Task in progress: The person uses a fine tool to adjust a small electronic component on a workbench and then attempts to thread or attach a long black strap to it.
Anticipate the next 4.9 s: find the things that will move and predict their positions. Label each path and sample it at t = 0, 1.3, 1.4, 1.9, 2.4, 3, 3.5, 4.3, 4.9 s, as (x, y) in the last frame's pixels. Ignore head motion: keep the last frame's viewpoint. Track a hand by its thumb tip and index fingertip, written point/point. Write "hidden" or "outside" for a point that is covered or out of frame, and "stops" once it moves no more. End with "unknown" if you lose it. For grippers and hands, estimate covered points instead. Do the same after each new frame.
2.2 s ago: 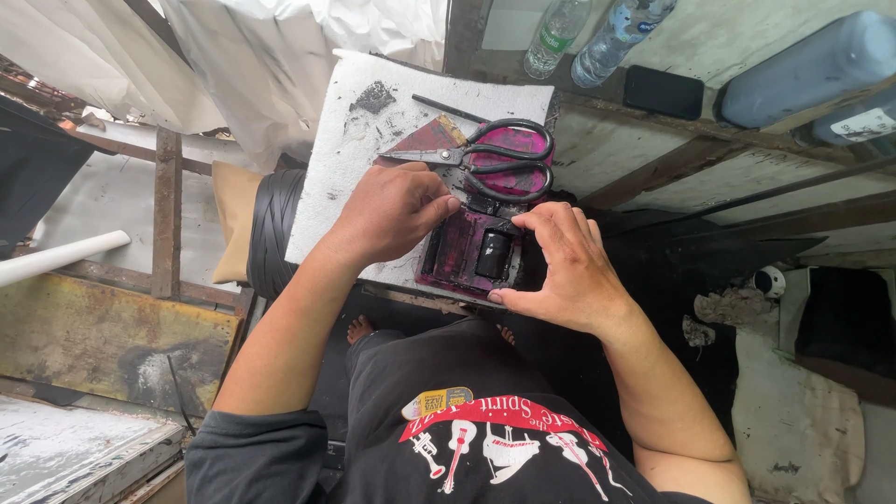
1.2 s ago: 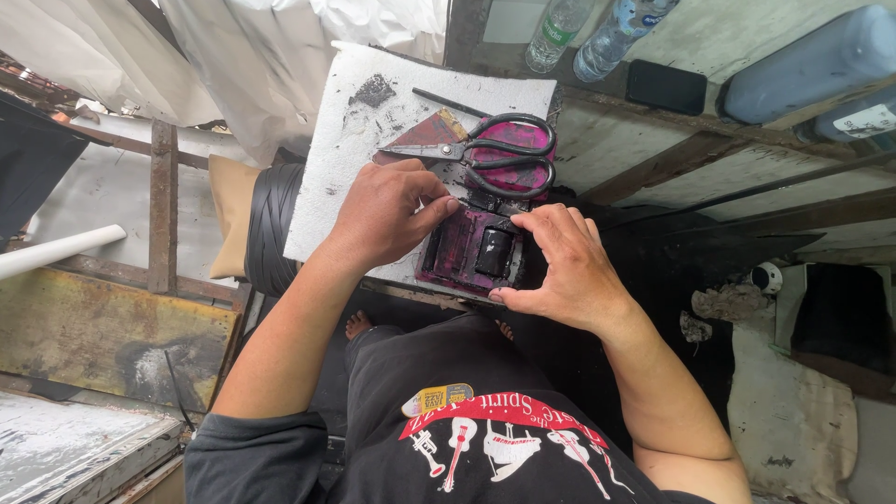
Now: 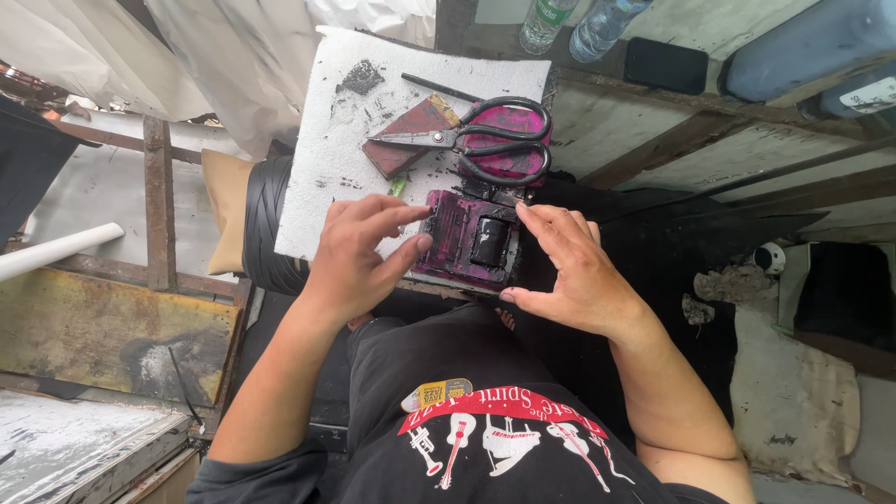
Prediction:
thin black-stained metal tool: (493, 200) (513, 198) (513, 199) (510, 198) (505, 197) (544, 223) (563, 232) (546, 233) (526, 223)
left hand: (429, 239)/(430, 213) (418, 240)/(422, 230) (416, 238)/(420, 230) (417, 239)/(415, 229) (415, 239)/(412, 231) (434, 274)/(423, 238) stops
right hand: (511, 295)/(516, 210) (534, 214)/(522, 201) (529, 213)/(520, 208) (522, 207)/(520, 206) (521, 208)/(521, 208) (565, 232)/(549, 223) (589, 237)/(583, 236) (563, 238)/(556, 234) (542, 228)/(538, 227)

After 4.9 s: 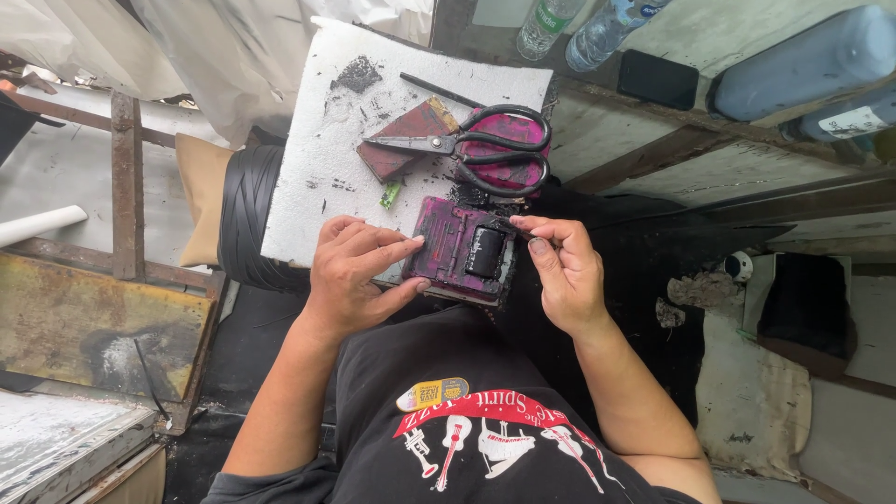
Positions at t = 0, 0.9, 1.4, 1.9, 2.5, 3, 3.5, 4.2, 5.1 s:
thin black-stained metal tool: (524, 232) (517, 255) (521, 261) (529, 261) (525, 278) (518, 270) (515, 263) (521, 247) (529, 271)
right hand: (537, 237)/(533, 236) (532, 259)/(529, 260) (539, 265)/(533, 267) (547, 265)/(540, 266) (539, 276)/(534, 271) (529, 264)/(522, 263) (528, 250)/(522, 250) (538, 244)/(531, 241) (542, 280)/(535, 274)

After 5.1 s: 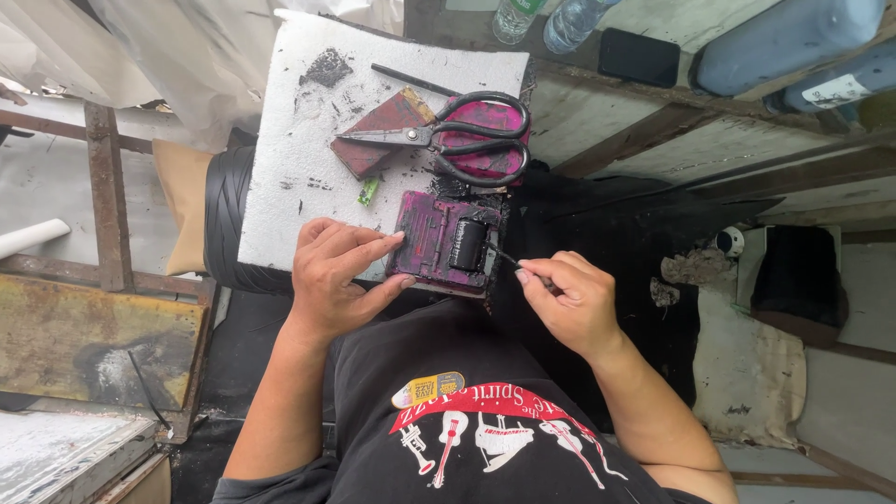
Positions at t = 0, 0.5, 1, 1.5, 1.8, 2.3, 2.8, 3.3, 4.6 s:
thin black-stained metal tool: (514, 262) (501, 276) (503, 283) (505, 246) (516, 260) (505, 264) (514, 264) stops
right hand: (527, 270)/(520, 265) (509, 285)/(504, 280) (512, 289)/(505, 286) (516, 256)/(510, 248) (530, 271)/(525, 266) (526, 270)/(517, 273) (535, 269)/(526, 272) (532, 270)/(523, 269) (529, 262)/(521, 263)

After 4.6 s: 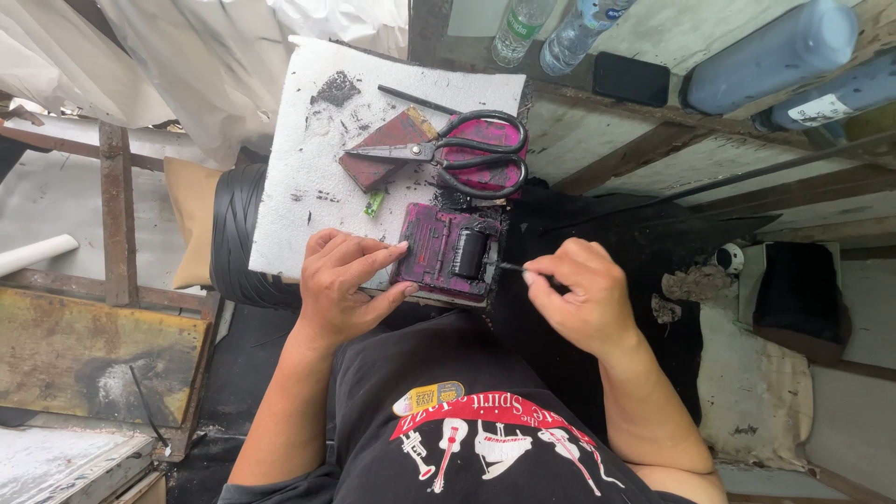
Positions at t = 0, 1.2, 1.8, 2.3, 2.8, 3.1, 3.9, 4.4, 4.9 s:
thin black-stained metal tool: (517, 269) (495, 218) stops
left hand: (414, 280)/(405, 246) (330, 312)/(305, 286) (332, 277)/(315, 270) (318, 283)/(310, 278) (323, 277)/(303, 269) (329, 282)/(307, 272) (306, 281)/(305, 278) (302, 332)/(305, 344) (280, 323)/(293, 339)
right hand: (531, 270)/(524, 271) (505, 238)/(510, 200) (527, 255)/(509, 232) (503, 241)/(526, 187) (519, 287)/(535, 226) (573, 284)/(546, 229) (497, 309)/(494, 277) (518, 304)/(523, 277) (511, 305)/(519, 311)

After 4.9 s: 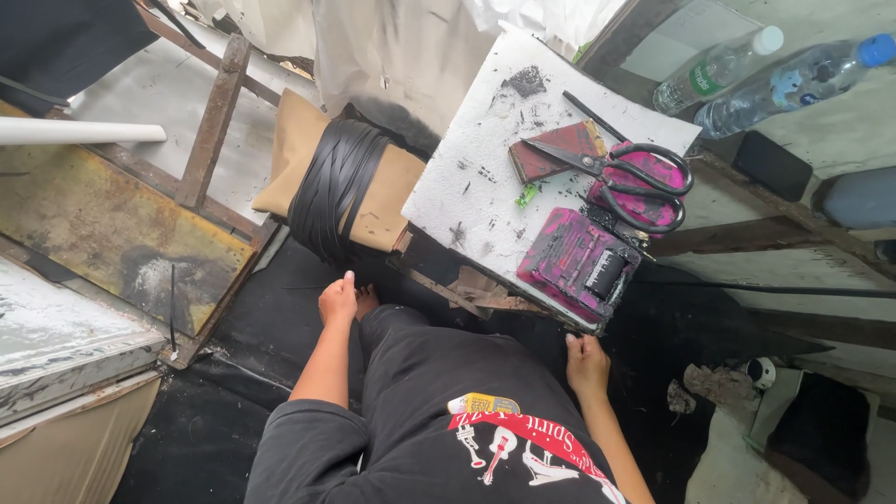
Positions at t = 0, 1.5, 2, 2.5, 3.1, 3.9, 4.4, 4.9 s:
long black strap: hidden (353, 197) (347, 203) (378, 265) (453, 309) (449, 315) (449, 313) (449, 322)
left hand: (350, 274)/(353, 293) (355, 216)/(342, 213) (350, 218)/(346, 212) (380, 280)/(387, 267) (416, 295)/(441, 296) (426, 252)/(431, 228) (408, 237)/(409, 220) (328, 312)/(377, 259)
right hand: (571, 336)/(576, 345) (555, 427)/(557, 440) (539, 389)/(551, 410) (440, 349)/(434, 313) (498, 348)/(486, 353) (535, 349)/(525, 349) (534, 353)/(526, 355) (536, 359)/(526, 356)

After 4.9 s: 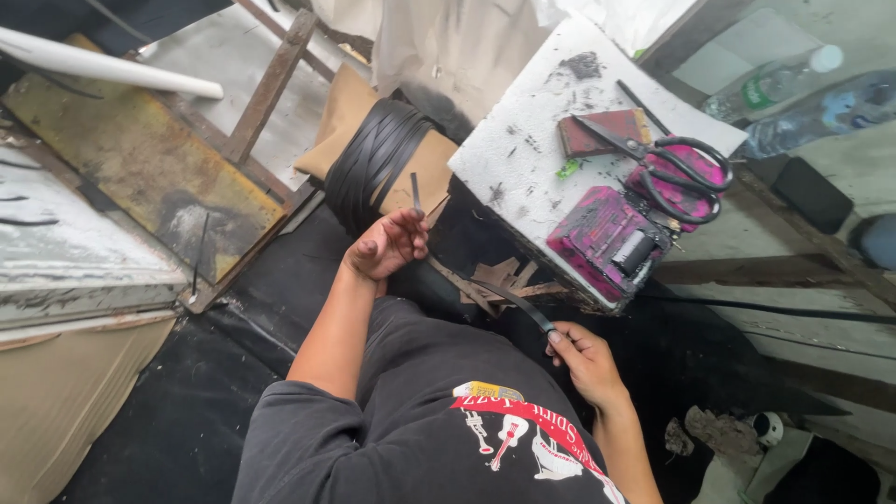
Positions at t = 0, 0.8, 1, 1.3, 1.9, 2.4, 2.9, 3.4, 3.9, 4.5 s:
long black strap: (476, 284) (503, 290) (534, 307) (576, 338) (591, 344) (599, 308) (597, 258) (606, 234) (552, 147) (627, 223)
left hand: (366, 251)/(418, 213) (445, 229)/(440, 253) (486, 256)/(494, 266) (558, 295)/(570, 318) (556, 337)/(561, 338) (503, 269)/(514, 256) (427, 167)/(425, 153) (410, 150)/(414, 129) (389, 55)/outside (595, 208)/(605, 203)
right hand: (554, 336)/(544, 332) (561, 338)/(550, 327) (573, 348)/(560, 333) (618, 360)/(601, 349) (631, 360)/(614, 355) (706, 376)/(703, 355) (771, 365)/(783, 355) (776, 351)/(795, 337) (711, 275)/(726, 236) (672, 247)/(667, 248)

